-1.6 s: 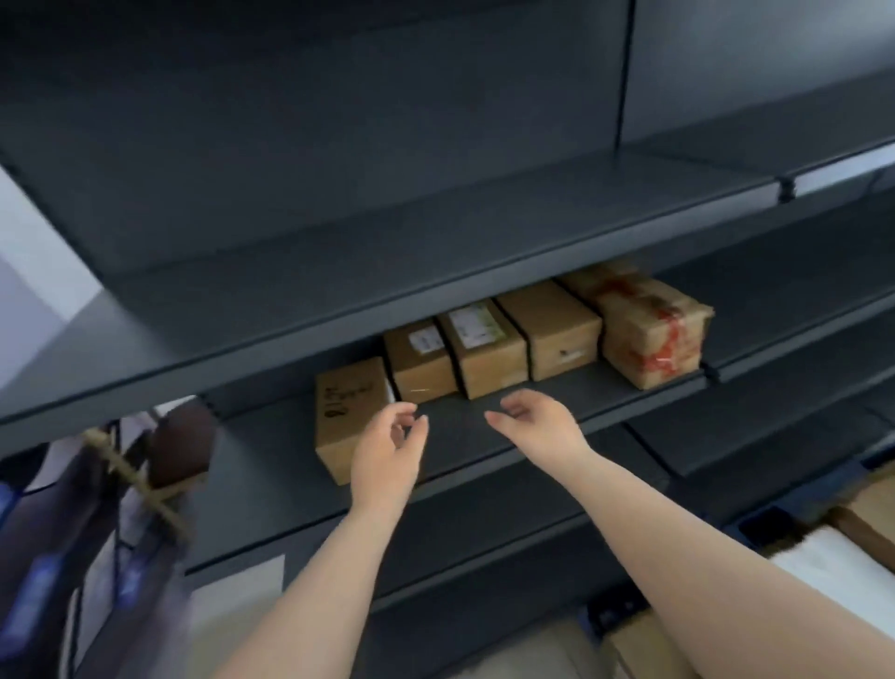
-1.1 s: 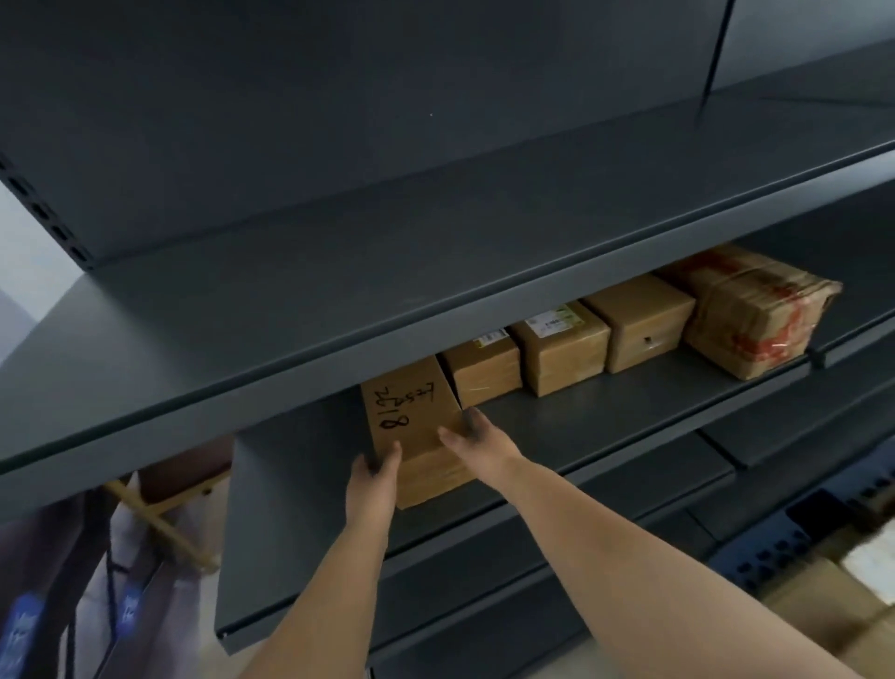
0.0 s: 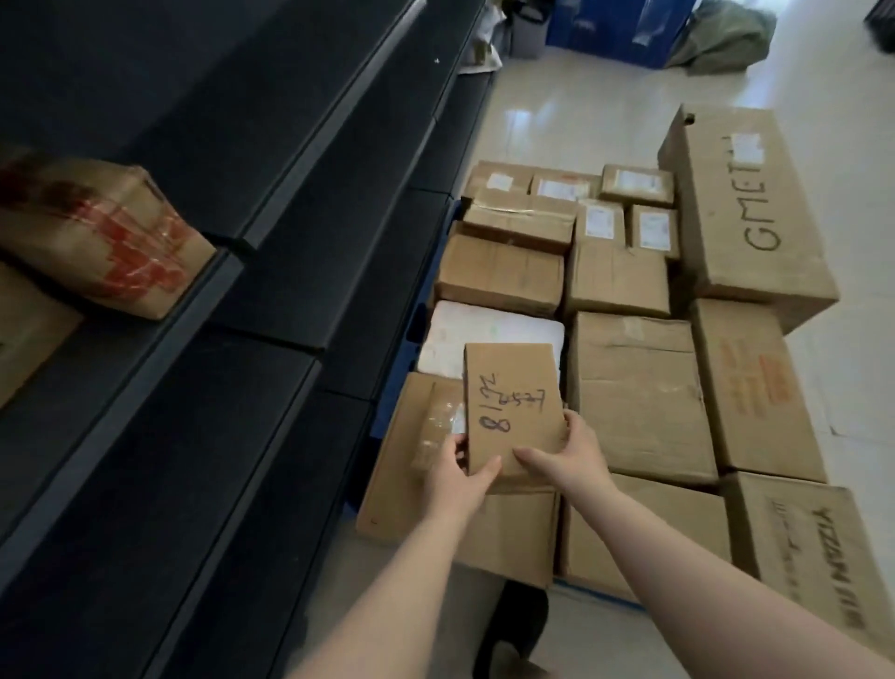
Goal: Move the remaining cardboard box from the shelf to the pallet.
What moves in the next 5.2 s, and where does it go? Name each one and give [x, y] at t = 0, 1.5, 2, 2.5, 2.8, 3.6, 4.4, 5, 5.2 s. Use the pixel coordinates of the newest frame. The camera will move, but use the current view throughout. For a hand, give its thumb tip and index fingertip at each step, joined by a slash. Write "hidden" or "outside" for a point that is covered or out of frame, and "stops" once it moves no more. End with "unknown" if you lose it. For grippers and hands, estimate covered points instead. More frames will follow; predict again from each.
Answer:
cardboard box with handwritten numbers: [513, 410] hidden hidden hidden hidden [515, 432] stops
small cardboard box with white and yellow label: outside outside outside outside outside [461, 327] [483, 335] hidden hidden
left hand: [500, 455]/[473, 435] outside unknown
right hand: [513, 449]/[552, 414] outside unknown

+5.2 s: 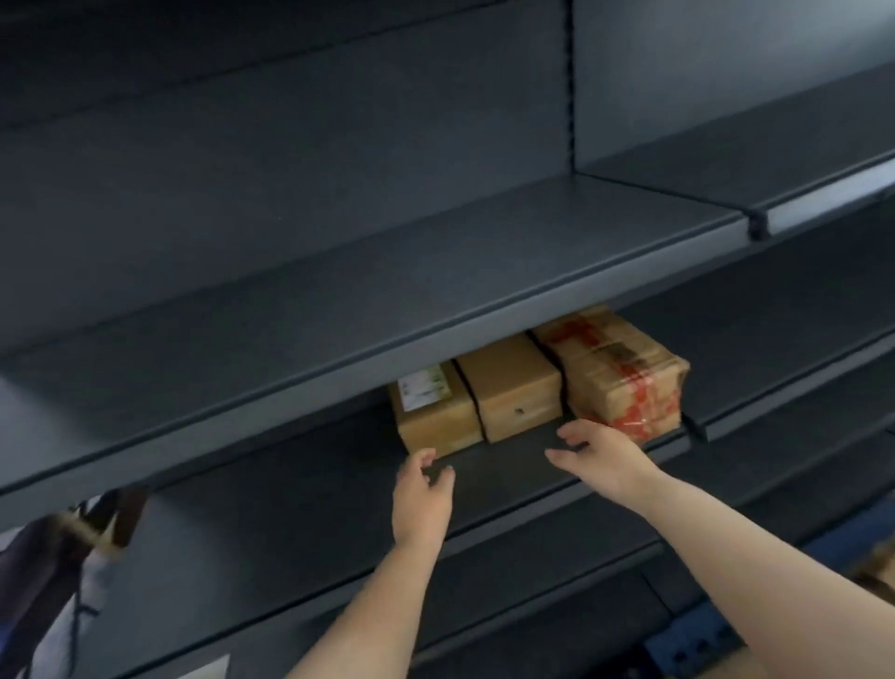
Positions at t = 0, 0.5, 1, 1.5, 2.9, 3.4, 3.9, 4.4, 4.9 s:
cardboard box with large label and yellow tape: [434, 407] [435, 429] [436, 451] outside outside stops

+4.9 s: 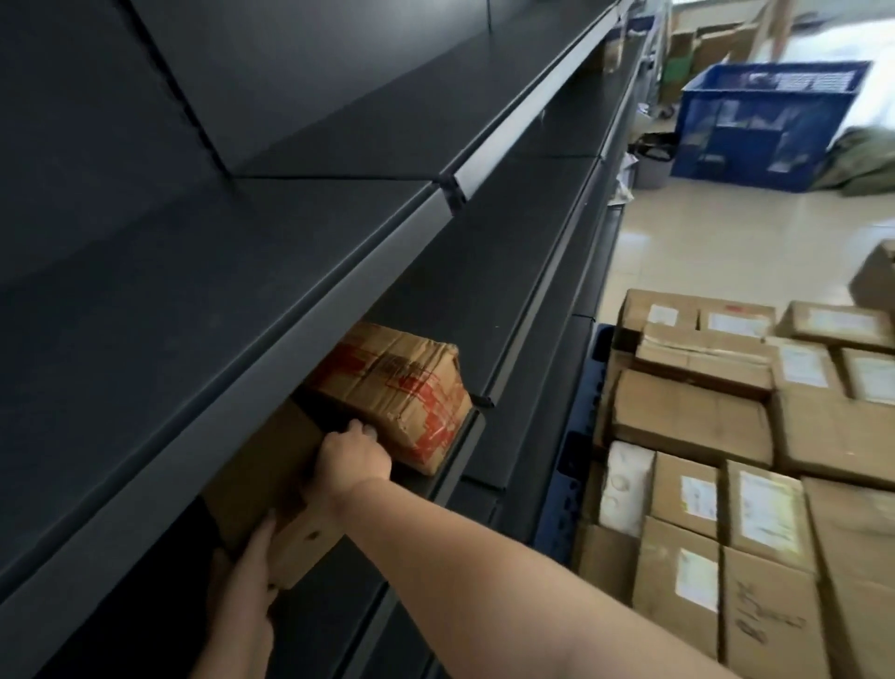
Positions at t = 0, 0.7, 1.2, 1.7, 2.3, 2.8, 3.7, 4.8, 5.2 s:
plain cardboard box: [273, 490] [731, 548] outside outside [894, 542] stops
cardboard box with red tape: [399, 392] [399, 392] [399, 392] [399, 392] [399, 392] [399, 392] [544, 407] outside outside
left hand: [276, 506]/[243, 533] [802, 651]/[680, 601] outside [884, 579]/[846, 545] [806, 513]/[783, 493] [457, 473]/[428, 466] [580, 453]/[534, 445] outside outside
right hand: [309, 476]/[333, 437] [865, 646]/[848, 561] outside outside [883, 538]/[875, 516] [575, 435]/[569, 397] [583, 451]/[607, 421] outside outside

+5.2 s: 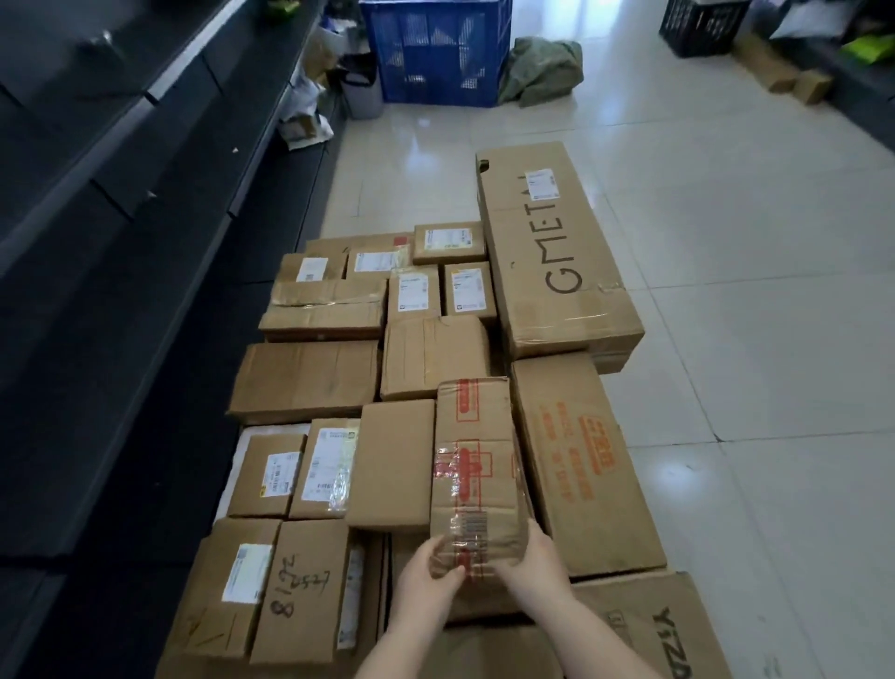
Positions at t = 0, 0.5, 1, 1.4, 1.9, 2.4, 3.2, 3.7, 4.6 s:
YiZAN cardboard box: [646, 627] [646, 627] outside [614, 658] [595, 669] outside outside stops
long GMETAL cardboard box: [557, 249] [557, 249] [557, 249] [557, 249] [557, 249] [557, 249] [557, 249] [557, 249] [525, 253]
left hand: [460, 572]/[445, 538] outside outside outside outside outside [705, 625]/[686, 670] [700, 468]/[682, 475] [622, 320]/[611, 348]
right hand: [484, 562]/[507, 533] outside/[663, 591] outside/[752, 620] [706, 654]/[686, 603] [690, 636]/[675, 599] [622, 516]/[607, 482] [665, 542]/[642, 528] [650, 366]/[636, 356] [610, 293]/[593, 259]

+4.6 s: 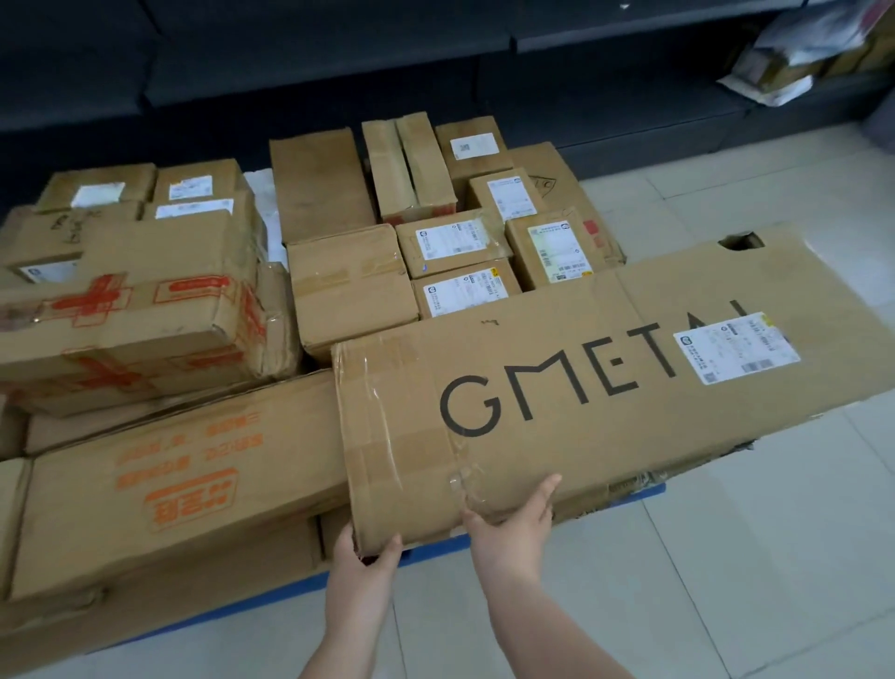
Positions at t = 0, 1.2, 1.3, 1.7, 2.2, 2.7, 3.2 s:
long GMETAL cardboard box: [594, 378] [547, 468] [547, 468] [547, 468] hidden hidden hidden
left hand: [400, 531]/[361, 520] [469, 283]/[439, 271] [459, 281]/[435, 270] [428, 254]/[406, 241] [432, 242]/[410, 224] [429, 240]/[410, 222] [386, 209]/[371, 206]
right hand: [466, 508]/[555, 472] [548, 252]/[583, 237] [554, 245]/[597, 225] [533, 219]/[571, 202] [503, 217]/[528, 216] [465, 179]/[488, 175] [422, 187]/[434, 187]

